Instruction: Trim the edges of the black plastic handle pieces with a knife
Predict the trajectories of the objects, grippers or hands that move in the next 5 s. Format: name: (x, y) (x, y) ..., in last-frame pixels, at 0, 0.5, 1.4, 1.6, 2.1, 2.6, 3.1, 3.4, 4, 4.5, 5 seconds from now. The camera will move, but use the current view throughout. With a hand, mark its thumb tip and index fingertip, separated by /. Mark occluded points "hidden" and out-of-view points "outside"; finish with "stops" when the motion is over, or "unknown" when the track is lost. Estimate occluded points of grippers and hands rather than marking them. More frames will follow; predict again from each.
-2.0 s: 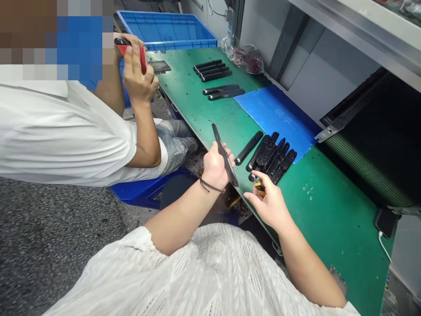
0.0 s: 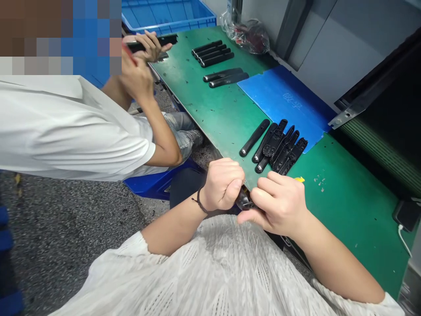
yellow utility knife: (299, 181) (300, 183) (332, 171) (335, 180) (275, 174) (336, 180) (317, 190) (320, 197) (313, 196) (308, 193) (296, 200)
black plastic handle piece: (241, 195) (251, 184) (255, 192) (256, 189) (248, 203) (250, 204) (255, 189) (258, 193) (257, 185) (254, 180) (244, 166)
left hand: (242, 180)/(236, 192) (251, 171)/(248, 191) (255, 198)/(246, 200) (257, 190)/(250, 197) (257, 184)/(253, 196) (256, 176)/(257, 192) (259, 148)/(259, 174) (264, 147)/(263, 173) (259, 139)/(259, 165) (254, 132)/(259, 160) (240, 120)/(249, 143)
right hand: (235, 215)/(261, 206) (249, 199)/(264, 202) (257, 202)/(282, 196) (258, 196)/(283, 200) (262, 193)/(275, 185) (260, 186)/(281, 190) (248, 202)/(268, 194) (255, 196)/(269, 192) (254, 195)/(267, 197) (247, 196)/(266, 196) (234, 218)/(256, 210)

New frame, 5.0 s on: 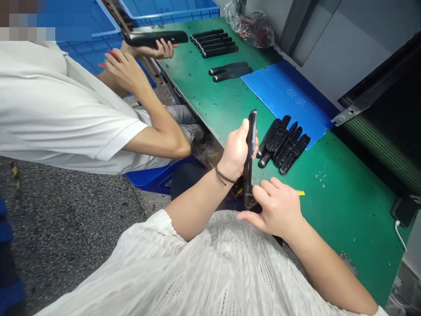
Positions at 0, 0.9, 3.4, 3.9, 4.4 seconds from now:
yellow utility knife: (300, 193) hidden hidden hidden (294, 205)
black plastic handle piece: (249, 159) (231, 151) (259, 135) stops
left hand: (246, 112)/(254, 136) (217, 114)/(227, 129) (270, 192)/(277, 187) (310, 190)/(330, 169) (278, 180)/(292, 173)
right hand: (238, 210)/(260, 203) (278, 185)/(262, 164) unknown

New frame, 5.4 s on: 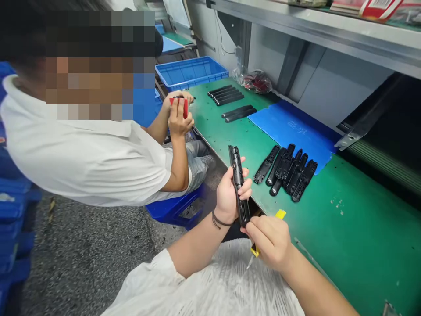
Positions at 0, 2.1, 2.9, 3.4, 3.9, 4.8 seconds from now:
yellow utility knife: (267, 233) (319, 202) (306, 217) (307, 222) (268, 223) (281, 231)
black plastic handle piece: (239, 187) (263, 197) (259, 187) (252, 182) (244, 181) (268, 228)
left hand: (233, 166)/(244, 160) (264, 184)/(267, 169) (261, 170)/(264, 159) (251, 163)/(255, 165) (241, 163)/(243, 167) (265, 220)/(259, 223)
right hand: (246, 230)/(243, 230) (256, 208)/(276, 205) (244, 237)/(267, 226) (245, 230)/(267, 232) (254, 222)/(257, 209) (271, 264)/(283, 239)

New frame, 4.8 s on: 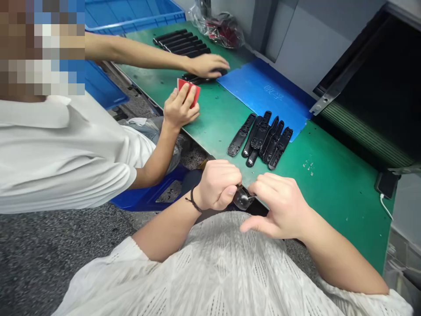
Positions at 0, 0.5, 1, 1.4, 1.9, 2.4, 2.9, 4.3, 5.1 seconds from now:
yellow utility knife: (253, 197) (301, 183) (261, 188) (263, 168) (317, 159) (304, 175) (297, 188) (246, 189) (259, 208)
black plastic handle piece: (241, 196) (237, 195) (236, 190) (237, 188) (240, 186) (239, 192) (243, 184) (208, 155) (226, 177)
left hand: (235, 188)/(232, 192) (234, 184)/(232, 193) (239, 168)/(244, 183) (239, 176)/(244, 184) (237, 177)/(241, 188) (243, 162)/(247, 179) (243, 150)/(247, 170) (187, 129)/(199, 138) (228, 173)/(221, 157)
right hand: (240, 230)/(256, 203) (229, 218)/(258, 206) (253, 188)/(255, 185) (248, 187)/(265, 176) (243, 179)/(269, 181) (237, 187)/(260, 186) (239, 198)/(257, 195) (242, 194)/(241, 186) (242, 197)/(243, 196)

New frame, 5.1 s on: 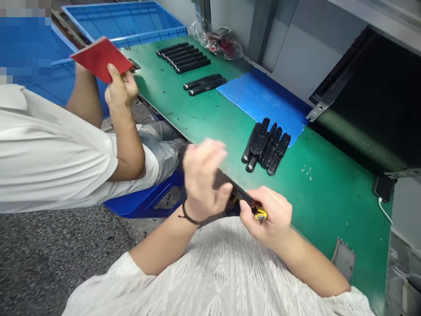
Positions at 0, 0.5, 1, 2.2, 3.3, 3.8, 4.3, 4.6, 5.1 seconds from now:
yellow utility knife: (260, 213) (258, 198) (240, 194) (252, 202) (252, 194) (310, 172) (305, 176) (307, 184) (310, 199)
black plastic handle piece: (227, 183) (224, 193) (230, 201) (227, 197) (229, 199) (236, 216) (238, 207) (239, 195) (239, 195)
left hand: (229, 179)/(222, 164) (220, 183)/(217, 189) (232, 191)/(218, 192) (222, 183)/(222, 192) (248, 187)/(227, 204) (260, 210)/(234, 219) (256, 194)/(235, 209) (241, 174)/(231, 200) (236, 176)/(227, 198)
right hand: (243, 203)/(244, 202) (253, 195)/(253, 196) (224, 237)/(244, 210) (236, 226)/(244, 206) (248, 196)/(256, 195) (239, 209)/(269, 200) (262, 194)/(266, 198) (243, 223)/(261, 201) (234, 211)/(260, 208)

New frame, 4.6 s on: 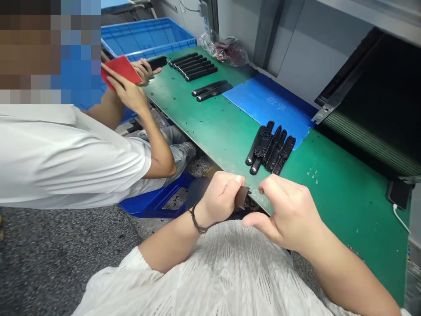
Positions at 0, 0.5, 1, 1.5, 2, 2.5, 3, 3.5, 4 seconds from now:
yellow utility knife: (309, 186) (312, 201) (265, 209) (319, 183) (325, 186) (284, 181) (275, 180) (275, 201) (314, 173)
black plastic handle piece: (241, 197) (241, 196) (237, 213) (234, 214) (234, 214) (230, 208) (247, 195) (252, 209) (251, 213)
left hand: (243, 176)/(234, 201) (238, 177)/(230, 199) (252, 180)/(245, 209) (252, 188)/(239, 217) (252, 183)/(240, 216) (244, 178)/(240, 202) (248, 188)/(253, 200) (252, 197)/(235, 208) (253, 201)/(235, 211)
right hand: (243, 223)/(262, 202) (235, 211)/(261, 210) (257, 198)/(269, 205) (250, 196)/(273, 193) (246, 192)/(274, 196) (268, 182)/(266, 169) (260, 180)/(262, 190) (267, 222)/(284, 207) (259, 224)/(285, 212)

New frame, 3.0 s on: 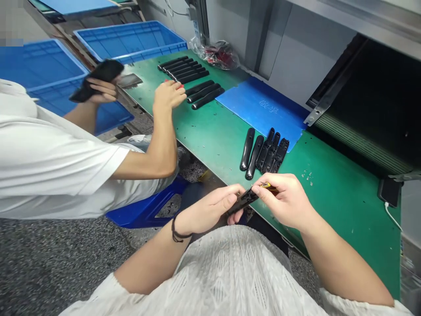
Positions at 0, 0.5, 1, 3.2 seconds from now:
yellow utility knife: (267, 186) (268, 209) (306, 178) outside
black plastic handle piece: (239, 203) (245, 218) (244, 222) (256, 135)
left hand: (240, 196)/(246, 208) (245, 205)/(228, 216) (246, 210)/(227, 220) (245, 161)/(250, 142)
right hand: (252, 188)/(255, 197) (260, 232)/(278, 213) (252, 234)/(278, 219) (412, 147)/(419, 148)

